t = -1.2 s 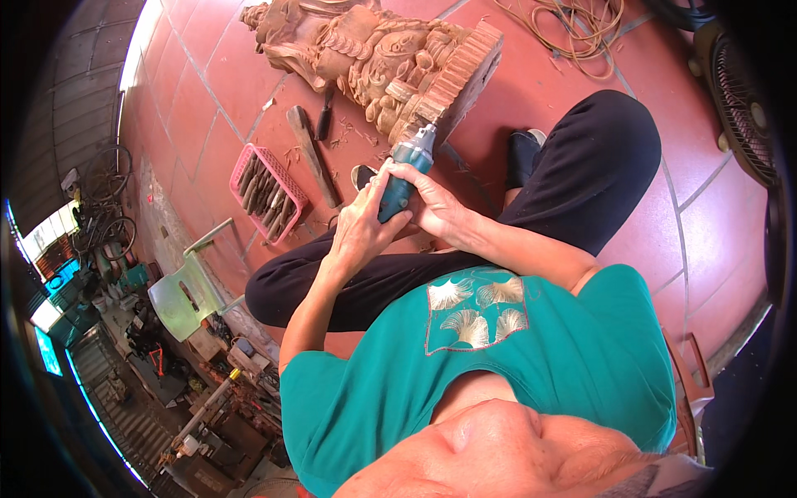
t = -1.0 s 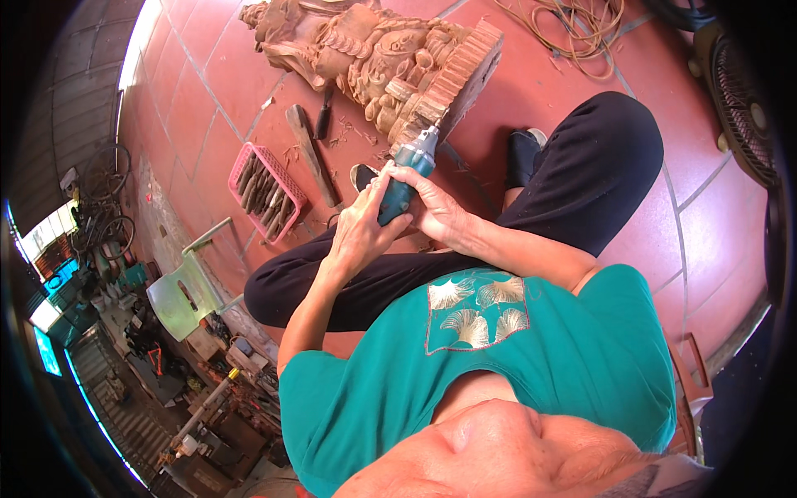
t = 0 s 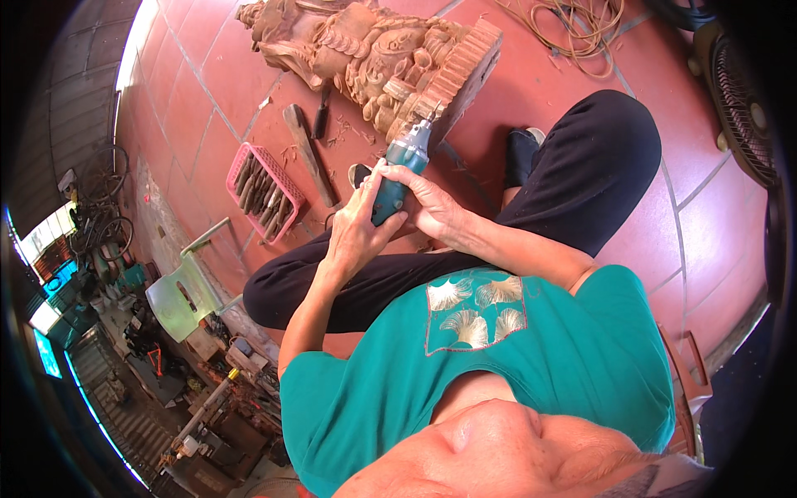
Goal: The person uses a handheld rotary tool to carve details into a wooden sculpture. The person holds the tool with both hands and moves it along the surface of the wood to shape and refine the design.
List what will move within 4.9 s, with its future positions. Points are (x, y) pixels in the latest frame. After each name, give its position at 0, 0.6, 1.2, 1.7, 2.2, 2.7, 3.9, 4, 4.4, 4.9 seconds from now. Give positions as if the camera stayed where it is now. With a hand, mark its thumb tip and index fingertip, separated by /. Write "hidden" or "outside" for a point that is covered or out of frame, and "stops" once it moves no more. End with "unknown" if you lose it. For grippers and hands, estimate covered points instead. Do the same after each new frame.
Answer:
left hand: (400, 216)/(376, 166) (404, 220)/(382, 168) (405, 216)/(380, 164) (406, 214)/(383, 160) (406, 214)/(384, 159) (406, 213)/(384, 158) (402, 205)/(373, 153) (401, 205)/(373, 150) stops
right hand: (386, 170)/(378, 168) (391, 172)/(381, 171) (392, 164)/(384, 164) (396, 161)/(386, 163) (397, 159)/(387, 161) (397, 158)/(387, 160) (385, 154)/(379, 155) (384, 154)/(379, 154) stops

